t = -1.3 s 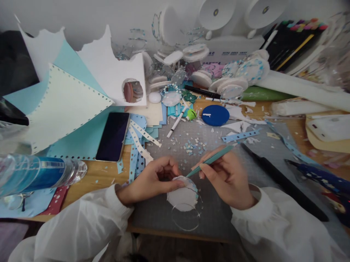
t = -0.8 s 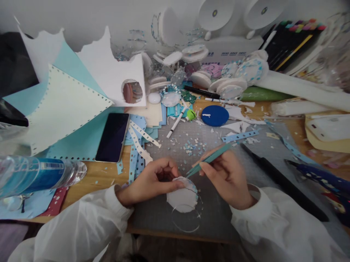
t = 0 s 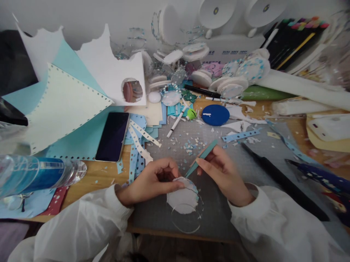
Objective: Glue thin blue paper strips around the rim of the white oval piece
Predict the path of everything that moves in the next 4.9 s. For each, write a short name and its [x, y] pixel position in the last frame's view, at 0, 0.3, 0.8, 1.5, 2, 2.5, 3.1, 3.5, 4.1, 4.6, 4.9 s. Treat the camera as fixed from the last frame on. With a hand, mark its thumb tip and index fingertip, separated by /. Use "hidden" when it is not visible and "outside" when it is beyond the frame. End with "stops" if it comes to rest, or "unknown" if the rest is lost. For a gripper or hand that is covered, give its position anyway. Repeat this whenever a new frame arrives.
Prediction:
white oval piece with wire loops: [183, 196] [183, 196] [182, 196] [183, 198] [183, 196] [182, 194] [181, 195] [181, 196] [183, 197] [180, 188] [180, 187]
teal tweezers: [201, 159] [201, 159] [200, 160] [198, 160] [202, 159] [202, 157] [227, 140] [229, 151] [219, 158] [221, 159] [218, 162]
left hand: [185, 187]/[175, 179] [184, 186]/[175, 179] [185, 187]/[175, 179] [184, 189]/[174, 182] [183, 185]/[172, 179] [182, 183]/[173, 178] [181, 182]/[184, 179] [182, 183]/[184, 181] [184, 192]/[177, 175] [177, 177]/[179, 175] [177, 175]/[176, 175]
right hand: [197, 159]/[201, 160] [197, 158]/[200, 158] [195, 161]/[199, 163] [195, 160]/[197, 160] [196, 159]/[200, 160] [201, 157]/[201, 157] [220, 140]/[224, 143] [213, 154]/[219, 155] [212, 161]/[214, 163] [214, 161]/[217, 164] [210, 164]/[212, 168]

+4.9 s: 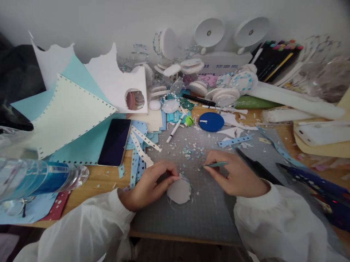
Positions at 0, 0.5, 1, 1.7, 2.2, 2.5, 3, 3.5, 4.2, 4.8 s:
teal tweezers: [214, 165] [233, 159] [210, 171] [212, 169] [209, 171] [207, 171] [207, 166] [208, 164] [210, 170] [210, 174]
right hand: [207, 167]/[209, 171] [220, 161]/[226, 162] [201, 172]/[206, 174] [204, 169]/[211, 171] [200, 173]/[206, 173] [200, 174]/[205, 176] [201, 166]/[207, 169] [204, 168]/[208, 167] [203, 171]/[207, 171] [201, 177]/[203, 173]

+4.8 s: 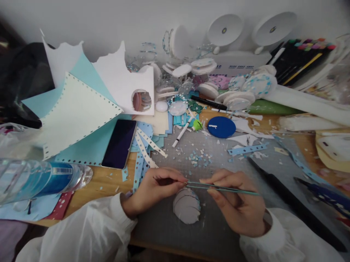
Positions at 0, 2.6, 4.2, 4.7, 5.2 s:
teal tweezers: [222, 188] [165, 207] [168, 210] [168, 209] [172, 211]
dark blue hot glue gun: [332, 201] hidden [295, 172] [308, 181] [335, 199]
left hand: [184, 186]/[187, 183] [180, 185]/[172, 200] [186, 192]/[172, 208] [182, 185]/[177, 202] [178, 180]/[181, 195]

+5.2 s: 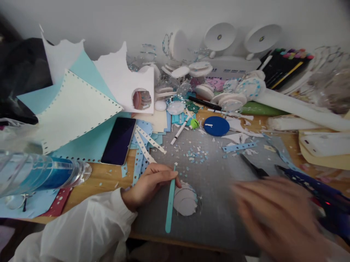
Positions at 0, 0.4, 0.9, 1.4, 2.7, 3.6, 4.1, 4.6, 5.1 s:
teal tweezers: [171, 201] [181, 204] [229, 163] [231, 167] [217, 176] [212, 172] [212, 169] [222, 159] [224, 167]
left hand: [178, 173]/[179, 187] [178, 170]/[165, 187] [184, 196]/[183, 184] [185, 183]/[187, 182] [187, 188]/[178, 174] [188, 190]/[180, 179] [189, 190]/[181, 186] [188, 189]/[182, 187] [186, 188]/[190, 177]

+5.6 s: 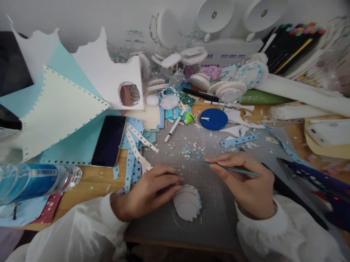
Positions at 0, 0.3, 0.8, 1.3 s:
teal tweezers: [229, 168] [216, 182] [215, 180] [212, 182]
left hand: [178, 189]/[186, 182] [178, 188]/[180, 179] [176, 182]/[180, 182] [177, 184]/[181, 186]
right hand: [213, 167]/[219, 170] [203, 182]/[211, 184] [203, 181]/[213, 182] [201, 183]/[209, 185]

